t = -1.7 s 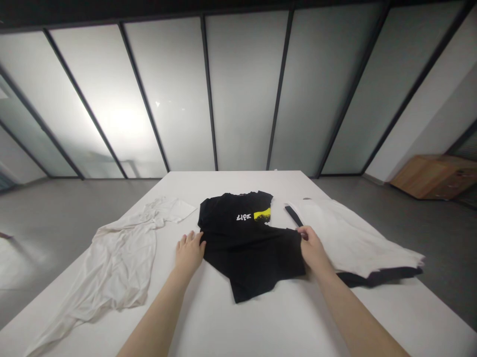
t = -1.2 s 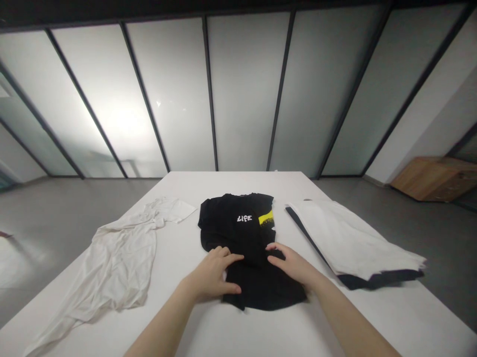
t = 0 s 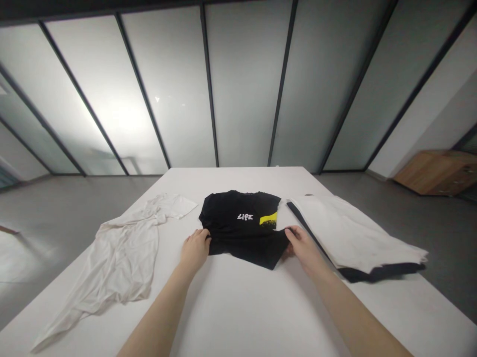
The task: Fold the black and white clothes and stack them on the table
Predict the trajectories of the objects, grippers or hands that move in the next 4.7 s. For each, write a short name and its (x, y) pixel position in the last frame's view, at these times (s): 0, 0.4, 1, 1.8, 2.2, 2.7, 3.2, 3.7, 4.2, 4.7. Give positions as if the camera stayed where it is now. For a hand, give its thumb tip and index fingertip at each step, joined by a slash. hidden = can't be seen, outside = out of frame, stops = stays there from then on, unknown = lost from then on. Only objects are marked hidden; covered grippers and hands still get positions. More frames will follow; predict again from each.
black T-shirt with LIFE print: (241, 228) (241, 222) (243, 233) (247, 279) (248, 279) (248, 278) (246, 285) (247, 280) (248, 278) (240, 268)
left hand: (207, 239)/(210, 239) (203, 231)/(206, 231) (192, 224)/(195, 232) (214, 243)/(212, 231) (214, 242)/(211, 230) (230, 255)/(225, 235) (226, 252)/(216, 251) (206, 218)/(204, 218) (208, 220)/(205, 224) (195, 198)/(194, 198)
right hand: (284, 228)/(285, 231) (301, 222)/(300, 224) (315, 222)/(310, 237) (270, 243)/(265, 238) (281, 240)/(287, 227) (259, 257)/(257, 239) (255, 258)/(258, 256) (276, 217)/(279, 203) (275, 217)/(279, 212) (276, 195)/(275, 192)

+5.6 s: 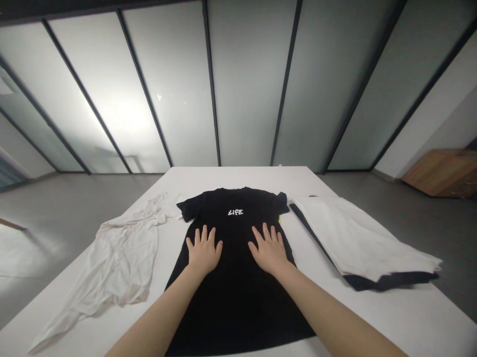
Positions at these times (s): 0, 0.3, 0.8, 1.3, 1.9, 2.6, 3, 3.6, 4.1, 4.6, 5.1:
left hand: (219, 242)/(213, 229) (223, 258)/(215, 246) (209, 217)/(205, 211) (200, 215)/(194, 209) (227, 227)/(220, 219) (215, 216)/(212, 211) (208, 222)/(208, 217) (229, 238)/(222, 225) (228, 215)/(223, 207) (216, 208)/(216, 207) (233, 224)/(223, 214)
right hand: (249, 243)/(254, 228) (253, 254)/(258, 243) (258, 217)/(262, 208) (266, 208)/(277, 202) (240, 227)/(250, 216) (254, 210)/(250, 208) (255, 219)/(251, 216) (245, 235)/(251, 223) (245, 214)/(250, 205) (252, 207)/(253, 205) (239, 225)/(242, 218)

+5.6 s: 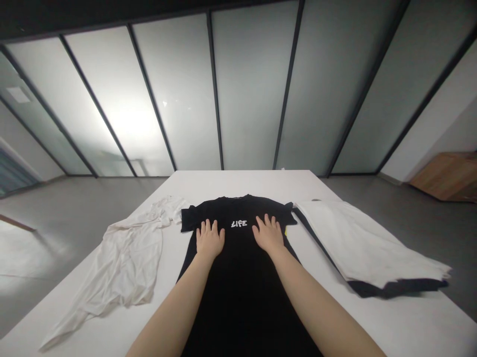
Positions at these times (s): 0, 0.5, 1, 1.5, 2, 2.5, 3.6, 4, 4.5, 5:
black T-shirt with LIFE print: (241, 275) (244, 284) (243, 285) (243, 281) (243, 283) stops
left hand: (222, 230)/(214, 221) (235, 256)/(229, 240) (238, 230)/(230, 219) (218, 217)/(212, 211) (190, 222)/(185, 221) (187, 224)/(181, 229) (206, 223)/(204, 217) (211, 219)/(211, 216) (218, 222)/(210, 214) (230, 230)/(221, 219)
right hand: (255, 226)/(258, 217) (252, 250)/(253, 236) (246, 229)/(248, 221) (257, 216)/(265, 208) (270, 217)/(267, 213) (253, 227)/(249, 225) stops

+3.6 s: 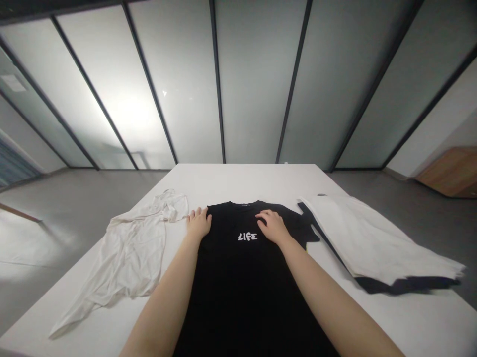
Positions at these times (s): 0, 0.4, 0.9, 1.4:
left hand: (209, 216)/(207, 211) (215, 213)/(214, 210) (222, 216)/(213, 208) (234, 223)/(224, 212)

